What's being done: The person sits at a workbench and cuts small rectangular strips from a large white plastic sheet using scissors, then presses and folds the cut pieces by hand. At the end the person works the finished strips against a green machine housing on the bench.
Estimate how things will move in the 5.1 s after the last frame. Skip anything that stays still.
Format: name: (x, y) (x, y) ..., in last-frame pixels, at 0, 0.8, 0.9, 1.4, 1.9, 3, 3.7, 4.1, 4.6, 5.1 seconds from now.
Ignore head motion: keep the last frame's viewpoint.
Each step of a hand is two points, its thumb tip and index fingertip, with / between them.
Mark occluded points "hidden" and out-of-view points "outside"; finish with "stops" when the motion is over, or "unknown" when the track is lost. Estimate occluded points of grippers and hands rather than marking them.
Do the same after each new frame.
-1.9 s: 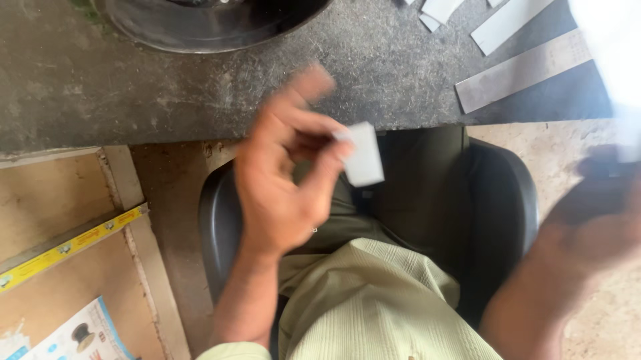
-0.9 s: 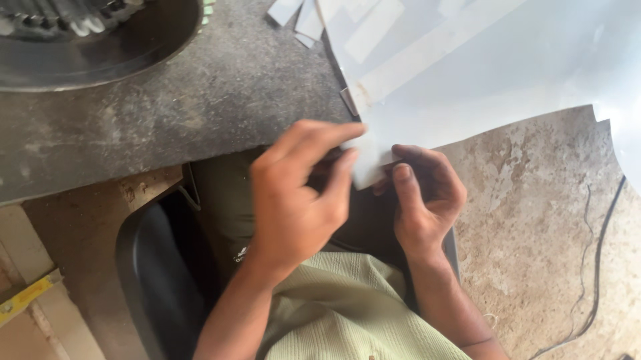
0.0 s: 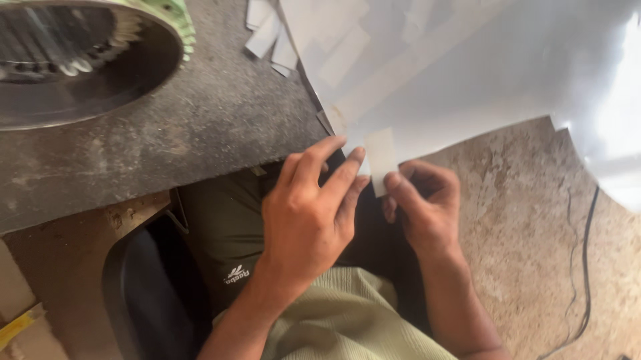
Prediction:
small white rectangular plastic strip: (382, 160) (353, 156) (355, 163) (354, 178) stops
large white plastic sheet: (461, 65) (441, 76) (436, 83) (429, 108) (419, 112) (416, 120) stops
left hand: (363, 177)/(362, 148) (348, 175)/(338, 165) (347, 180)/(342, 171) (343, 178)/(344, 187) (340, 180)/(341, 189) (333, 180)/(337, 184) stops
right hand: (392, 179)/(390, 192) (367, 172)/(370, 148) (365, 179)/(368, 153) (378, 196)/(366, 187) (369, 205)/(364, 198) (370, 204)/(366, 194) (371, 205)/(366, 195) (370, 206)/(366, 196) stops

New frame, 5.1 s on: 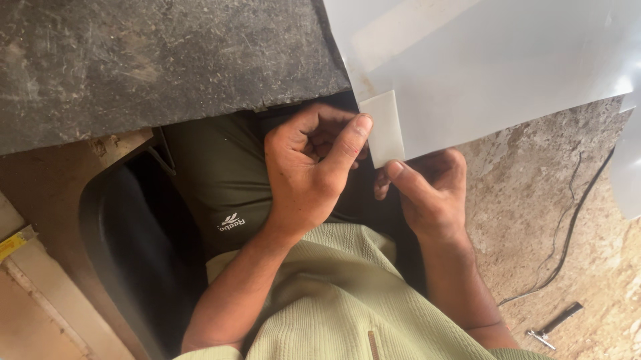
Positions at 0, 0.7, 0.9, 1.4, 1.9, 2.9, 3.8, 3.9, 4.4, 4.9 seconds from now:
small white rectangular plastic strip: (383, 129) (385, 129) (385, 128) (385, 129) (384, 130) (384, 129) (338, 133) (333, 133) (338, 142) (376, 165)
large white plastic sheet: (481, 55) (489, 52) (487, 52) (482, 59) (483, 63) (491, 33) (486, 21) (488, 26) (474, 14) outside
left hand: (364, 122)/(364, 133) (372, 133)/(370, 112) (376, 148)/(373, 109) (376, 153)/(379, 115) (364, 145)/(375, 116) (369, 143)/(370, 120) (328, 147)/(325, 123) (323, 148)/(317, 125) (311, 136)/(309, 125) (297, 21)/outside
right hand: (394, 165)/(390, 149) (396, 166)/(389, 148) (396, 166)/(389, 147) (397, 167)/(391, 147) (400, 165)/(391, 149) (397, 164)/(386, 147) (365, 164)/(355, 149) (364, 162)/(356, 147) (369, 164)/(351, 157) (399, 179)/(387, 184)

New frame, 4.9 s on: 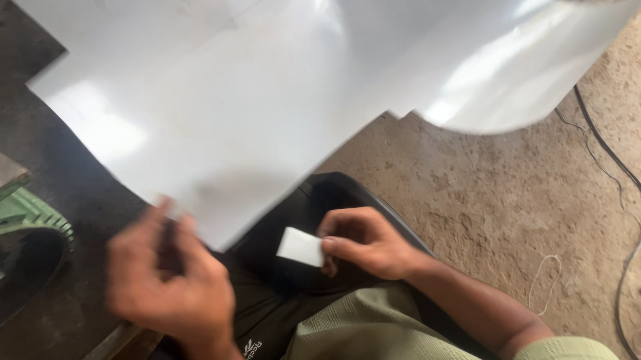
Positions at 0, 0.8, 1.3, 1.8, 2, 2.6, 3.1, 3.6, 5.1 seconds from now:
small white rectangular plastic strip: (303, 247) (455, 139) (406, 209) (377, 199) (374, 199) (366, 201) (363, 202) (361, 203) (355, 202)
large white plastic sheet: (285, 85) (288, 85) (379, 110) (397, 120) (404, 126) (406, 135) (410, 140) (408, 148) (292, 75)
left hand: (172, 216)/(160, 207) (399, 203)/(392, 195) (366, 200)/(367, 200) (365, 207)/(370, 198) (364, 205)/(369, 204) (358, 198)/(361, 207) (356, 200)/(358, 207) (347, 196)/(351, 200) (354, 216)/(345, 187)
right hand: (325, 247)/(323, 254) (465, 145)/(461, 139) (419, 219)/(418, 223) (396, 208)/(392, 209) (391, 207)/(388, 209) (379, 223)/(373, 219) (373, 224)/(368, 219) (371, 225)/(367, 219) (363, 226)/(356, 223)

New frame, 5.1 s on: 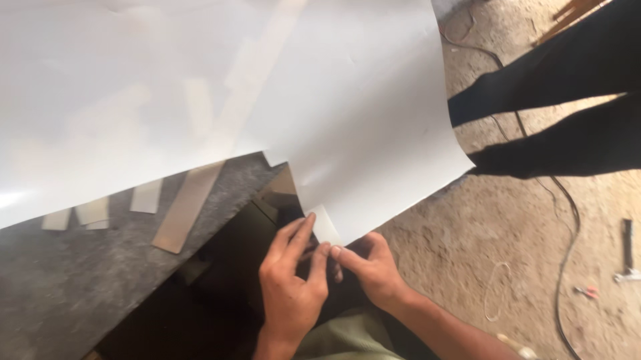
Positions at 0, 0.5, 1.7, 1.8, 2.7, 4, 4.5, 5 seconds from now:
small white rectangular plastic strip: (324, 226) (339, 212) (315, 203) (317, 200) (298, 196) (293, 199) (225, 124) (167, 74)
large white plastic sheet: (255, 95) (291, 95) (220, 56) (218, 52) (199, 36) (180, 20) outside outside
left hand: (322, 243)/(313, 212) (328, 240)/(318, 203) (314, 229)/(305, 190) (313, 228)/(304, 191) (294, 220)/(287, 184) (293, 222)/(284, 185) (254, 163)/(223, 130) (206, 128)/(176, 92)
right hand: (332, 251)/(324, 248) (353, 231)/(346, 214) (327, 231)/(319, 223) (326, 230)/(319, 223) outside/(594, 7) outside (404, 13)/outside (493, 57)/(489, 45)

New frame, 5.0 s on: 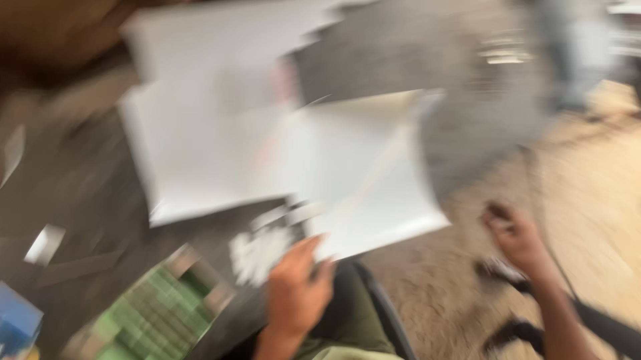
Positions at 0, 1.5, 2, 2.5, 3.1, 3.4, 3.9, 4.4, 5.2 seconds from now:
small white rectangular plastic strip: (303, 213) (303, 213) (303, 213) (303, 213) (303, 213) (303, 213) (303, 213) (303, 213) (315, 222)
large white plastic sheet: (280, 135) (280, 135) (280, 135) (280, 135) (280, 135) (280, 135) (280, 135) (280, 135) (333, 177)
red-handled scissors: hidden (526, 105) (504, 116) (496, 149) (467, 151) (478, 151) (446, 147) (439, 169) (439, 169)
left hand: (328, 264)/(318, 243) (523, 88)/(473, 87) (466, 170)/(452, 166) (286, 250)/(281, 244) (317, 257)/(311, 245) (318, 261)/(309, 248) (323, 323)/(315, 314) (326, 310)/(318, 298) (338, 267)/(341, 260)
right hand: (485, 218)/(488, 204) (612, 80)/(584, 73) (522, 115)/(514, 100) (485, 160)/(495, 148) (468, 167)/(476, 153) (481, 170)/(486, 156) (461, 157)/(468, 148) (370, 248)/(364, 211) (331, 219)/(328, 205)

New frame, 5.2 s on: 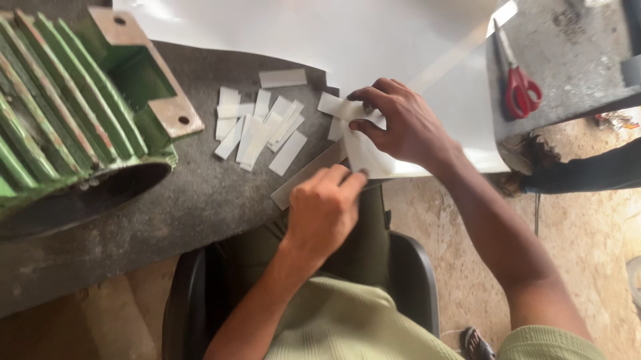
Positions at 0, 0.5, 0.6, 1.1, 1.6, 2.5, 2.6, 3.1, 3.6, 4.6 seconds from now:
small white rectangular plastic strip: (339, 107) (368, 163) (372, 173) (367, 194) (369, 210) stops
large white plastic sheet: (376, 55) (377, 103) (380, 107) (327, 79) (366, 130) (428, 181) (426, 186) (423, 186) (418, 189) (418, 188)
left hand: (353, 187)/(362, 175) (365, 222)/(371, 215) (365, 227)/(369, 220) (342, 223)/(347, 218) (357, 229)/(358, 221) (365, 223)/(367, 228) (366, 220)/(368, 226) (369, 218)/(370, 234) (359, 228)/(358, 234) (364, 228)/(362, 210)
right hand: (354, 124)/(354, 103) (374, 188)/(382, 165) (375, 191)/(382, 174) (367, 229)/(374, 194) (384, 221)/(380, 212) (389, 249)/(385, 247) (386, 242)/(380, 240) (379, 235)/(374, 233) stops

